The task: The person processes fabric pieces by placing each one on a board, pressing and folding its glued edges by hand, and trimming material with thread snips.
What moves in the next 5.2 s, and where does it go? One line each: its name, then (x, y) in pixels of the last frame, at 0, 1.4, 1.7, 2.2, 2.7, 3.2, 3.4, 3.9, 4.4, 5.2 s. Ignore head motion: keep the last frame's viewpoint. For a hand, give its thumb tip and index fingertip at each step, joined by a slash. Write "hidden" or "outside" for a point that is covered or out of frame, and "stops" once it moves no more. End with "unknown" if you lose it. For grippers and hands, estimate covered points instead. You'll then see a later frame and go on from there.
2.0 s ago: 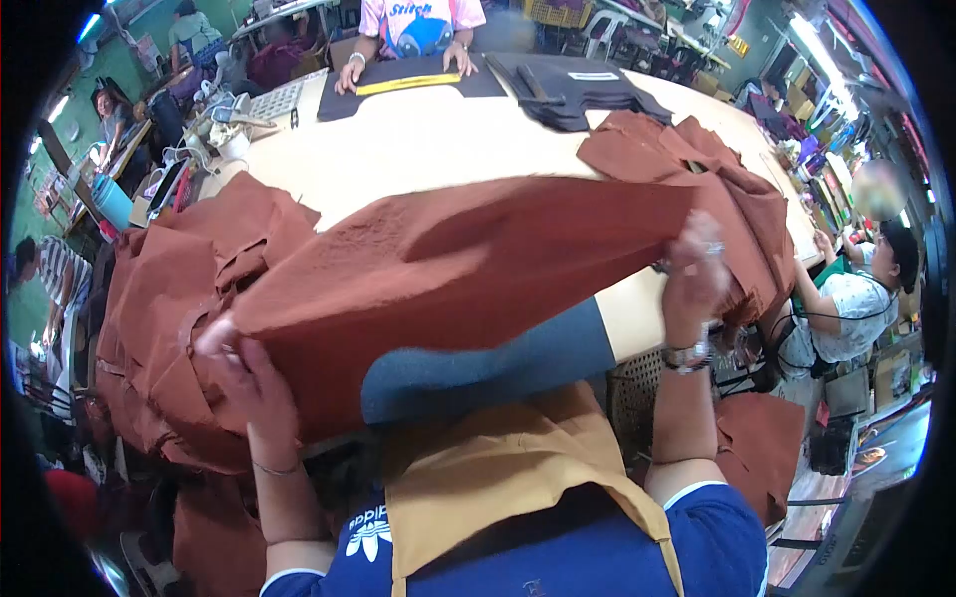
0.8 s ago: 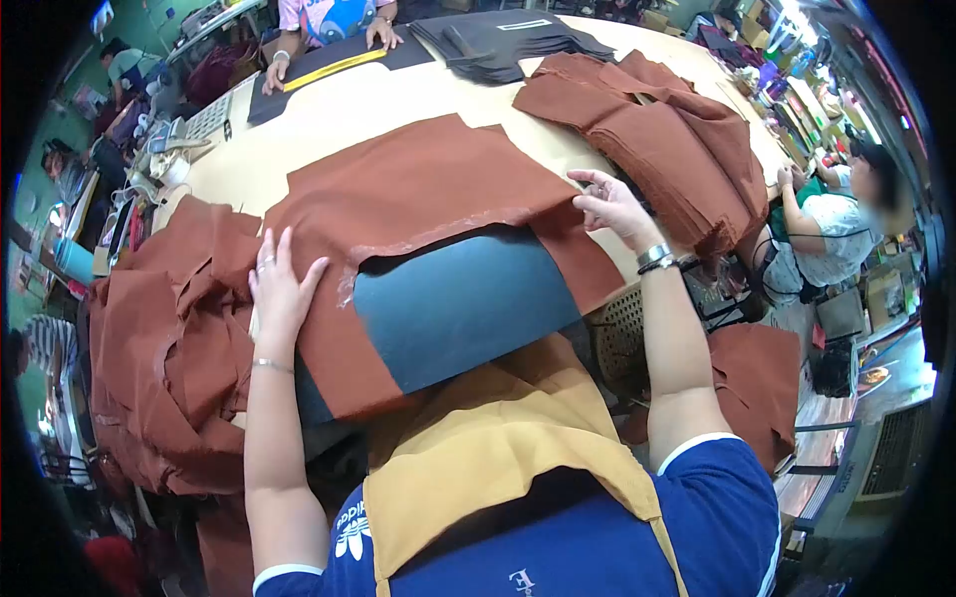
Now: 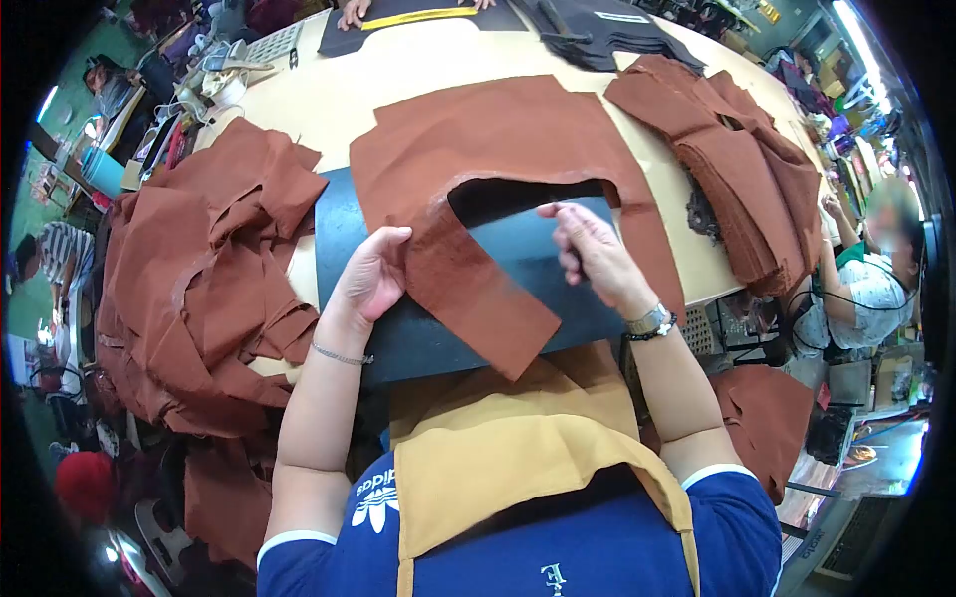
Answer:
rust-brown fabric piece: (485, 134) (484, 137) (482, 139) (484, 140) (478, 163) (440, 191) (427, 167) (410, 176) (405, 175) (397, 178)
black thread snips: hidden (481, 229) (484, 232) (485, 235) (522, 231) (576, 223) (593, 221) (557, 226) stops
left hand: (392, 232)/(411, 219) (416, 230)/(423, 231) (418, 233)/(423, 223) (416, 233)/(419, 234) (399, 304)/(377, 256) (423, 186)/(424, 160) (510, 219)/(507, 208) (504, 209)/(499, 204) stops
right hand: (563, 209)/(541, 214) (480, 209)/(459, 230) (482, 216)/(464, 236) (478, 214)/(459, 235) (500, 241)/(499, 237) (479, 165)/(482, 167) (595, 185)/(570, 197) (556, 202)/(532, 215) stops

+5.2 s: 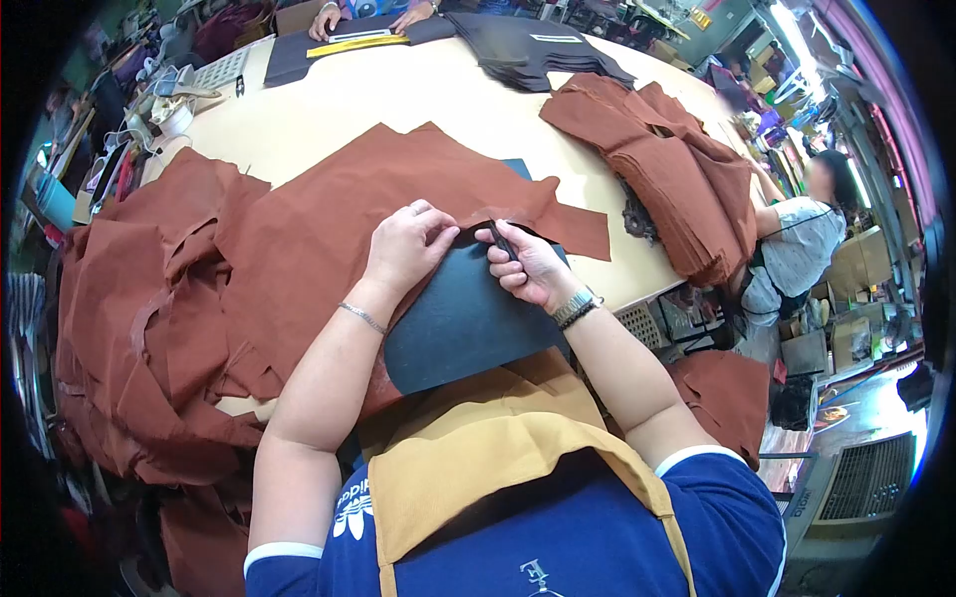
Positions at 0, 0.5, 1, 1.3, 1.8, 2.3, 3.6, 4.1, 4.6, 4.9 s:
rust-brown fabric piece: (351, 206) (346, 207) (398, 200) (390, 232) (389, 320) (436, 305) (424, 316) (417, 315) (422, 311) (445, 300)
black thread snips: (502, 242) (504, 247) (596, 180) (608, 177) stops
left hand: (453, 230)/(449, 231) (453, 232)/(449, 228) (385, 317)/(402, 237) (385, 157)/(322, 144) (391, 358)/(335, 286) (492, 266)/(471, 238) (426, 231)/(441, 230) (414, 222)/(428, 221) (405, 218)/(400, 194) (415, 310)/(386, 255)
right hand: (501, 223)/(483, 239) (503, 231)/(486, 245) (592, 182)/(609, 165) (487, 272)/(511, 218) (553, 255)/(549, 238) (586, 156)/(575, 131) (494, 259)/(480, 243) (478, 253)/(460, 234) (521, 271)/(520, 262) (540, 215)/(536, 207)

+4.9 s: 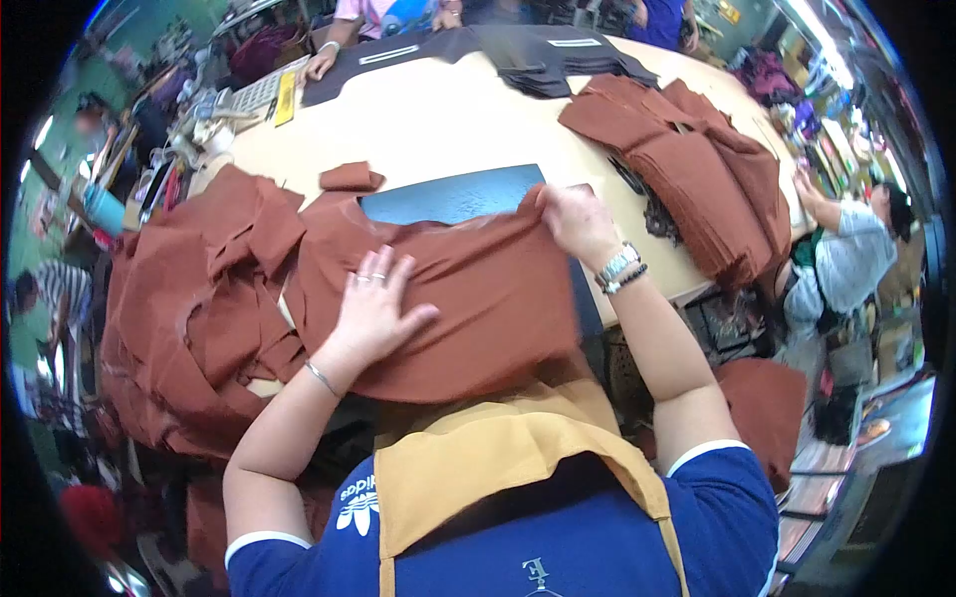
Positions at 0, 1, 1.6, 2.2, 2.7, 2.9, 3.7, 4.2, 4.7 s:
rust-brown fabric piece: (456, 298) (495, 305) (492, 312) (490, 328) (491, 314) (488, 312) (478, 312) (458, 314) (452, 308)
left hand: (427, 307)/(402, 257) (461, 255)/(460, 233) (453, 264)/(454, 259) (423, 295)/(427, 285) (407, 297)/(409, 289) (391, 304)/(397, 299) (367, 304)/(372, 299) (362, 351)/(326, 339) (332, 325)/(334, 330)
right hand: (548, 217)/(543, 209) (507, 237)/(496, 217) (488, 274)/(492, 218) (459, 312)/(454, 257) (441, 330)/(435, 280) (439, 336)/(428, 286) (424, 355)/(398, 297) (434, 308)/(429, 295) outside

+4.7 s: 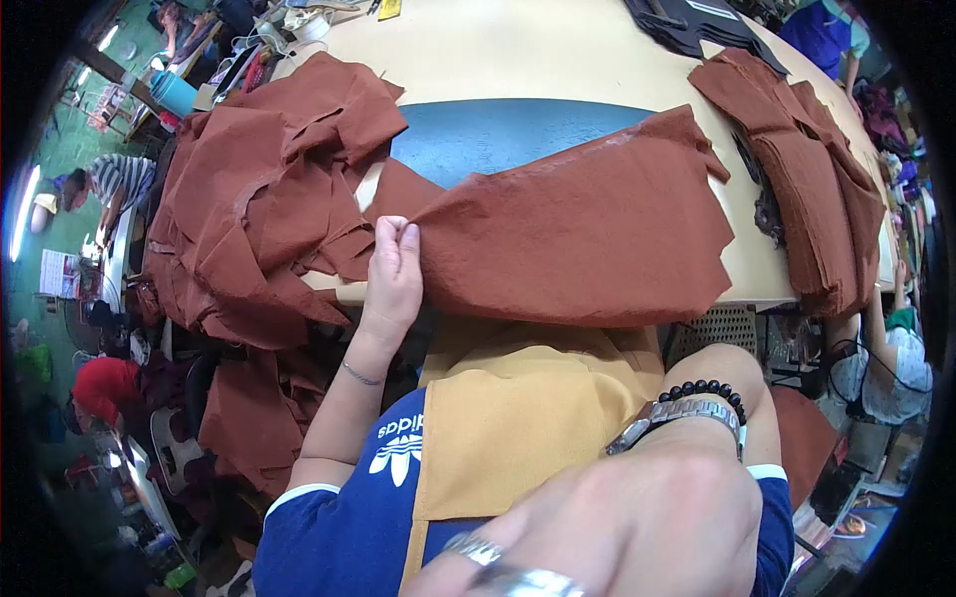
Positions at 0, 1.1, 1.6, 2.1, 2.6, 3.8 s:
rust-brown fabric piece: (568, 239) (200, 451) (219, 424) stops
rust-brown fabric piece: hidden (245, 212) (245, 212) (249, 168) (316, 124) (291, 91)
left hand: (413, 226)/(413, 233) (209, 347)/(204, 347) (207, 344)/(216, 346) (380, 117)/(361, 104) (438, 58)/(425, 15) (472, 349)/(525, 247)
right hand: outside (591, 201)/(592, 202) (588, 202)/(592, 201) (587, 203)/(590, 201) (782, 148)/(758, 116) (629, 180)/(625, 167)

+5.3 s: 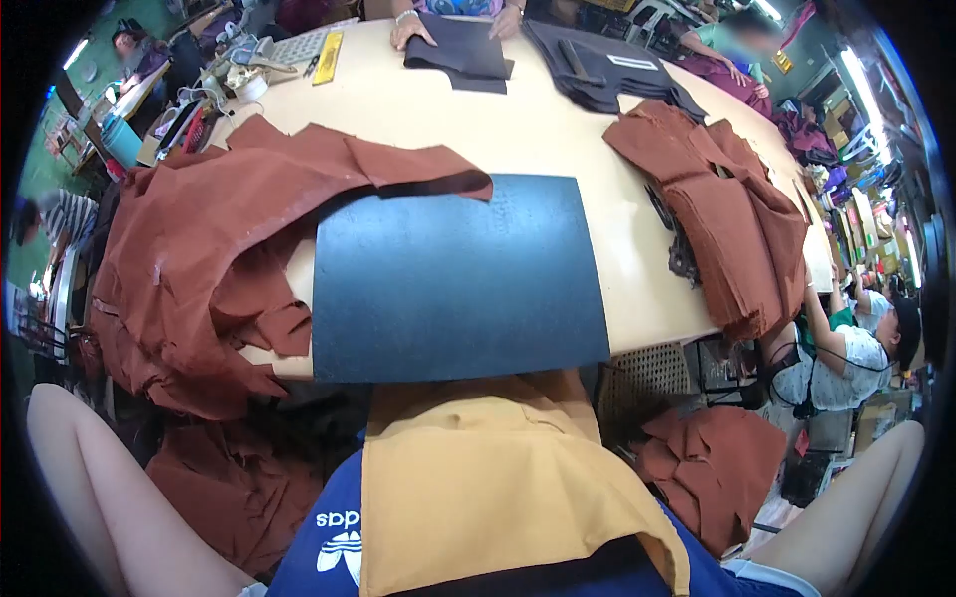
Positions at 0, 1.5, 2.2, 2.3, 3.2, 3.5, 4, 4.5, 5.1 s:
rust-brown fabric piece: (232, 194) (329, 207) (464, 184) (460, 179) (467, 163) (468, 158) (466, 163) (469, 161) (479, 165)
black thread snips: (660, 207) (660, 207) (660, 207) (658, 200) (544, 231) (492, 248) (510, 288) (578, 158) (534, 202)
left hand: (386, 462)/(400, 415) (447, 287)/(434, 230) (440, 259)/(435, 205) (454, 240)/(447, 190) (418, 235)/(417, 220) (418, 241)/(426, 227) (431, 246)/(434, 234) (407, 242)/(421, 235) (432, 242)/(435, 236)
right hand: (545, 251)/(542, 241) (539, 247)/(543, 210) (653, 235)/(661, 216) (645, 227)/(656, 207) (519, 241)/(532, 216) (458, 264)/(461, 251) (502, 257)/(485, 286) (555, 163)/(571, 159) (576, 215)/(566, 225)

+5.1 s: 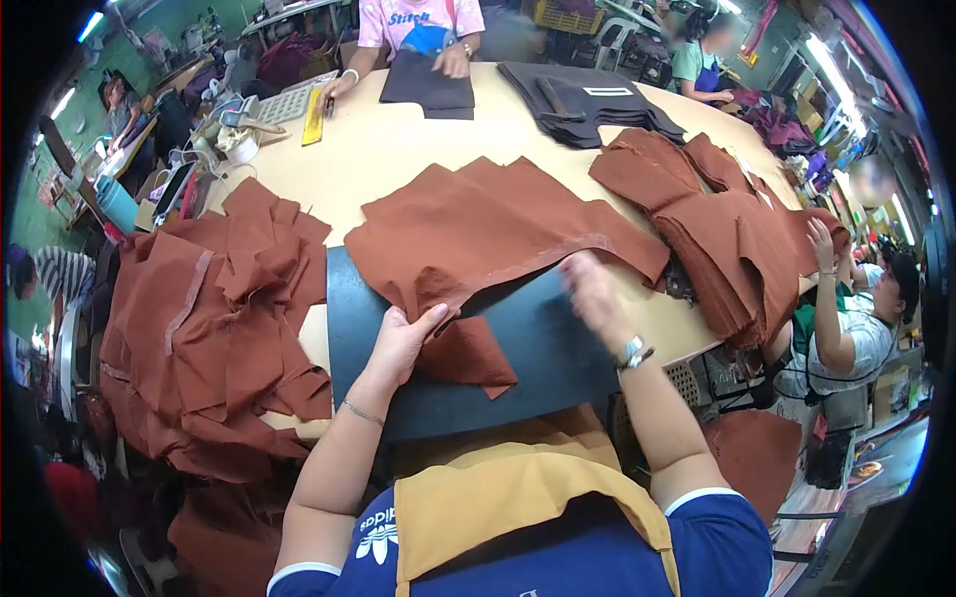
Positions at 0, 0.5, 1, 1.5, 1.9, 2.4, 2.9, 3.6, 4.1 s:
rust-brown fabric piece: (478, 224) (482, 220) (476, 222) (477, 223) (490, 224) (461, 266) (403, 256) (396, 255) (391, 256)
black thread snips: (535, 254) (494, 311) (491, 314) (492, 316) (494, 321) (503, 286) (566, 266) (527, 289) (526, 293)
left hand: (442, 303)/(443, 295) (443, 308)/(440, 300) (444, 308)/(443, 300) (446, 308)/(443, 297) (444, 306)/(443, 300) (370, 403)/(331, 361) (483, 295)/(484, 281) (479, 279)/(477, 275) (479, 279)/(477, 274)
right hand: (573, 259)/(565, 269) (491, 293)/(473, 313) (490, 295)/(476, 316) (489, 297)/(477, 319) (485, 298)/(471, 322) (484, 306)/(496, 283) (555, 262)/(557, 257) (528, 270)/(508, 283) (526, 273)/(507, 287)

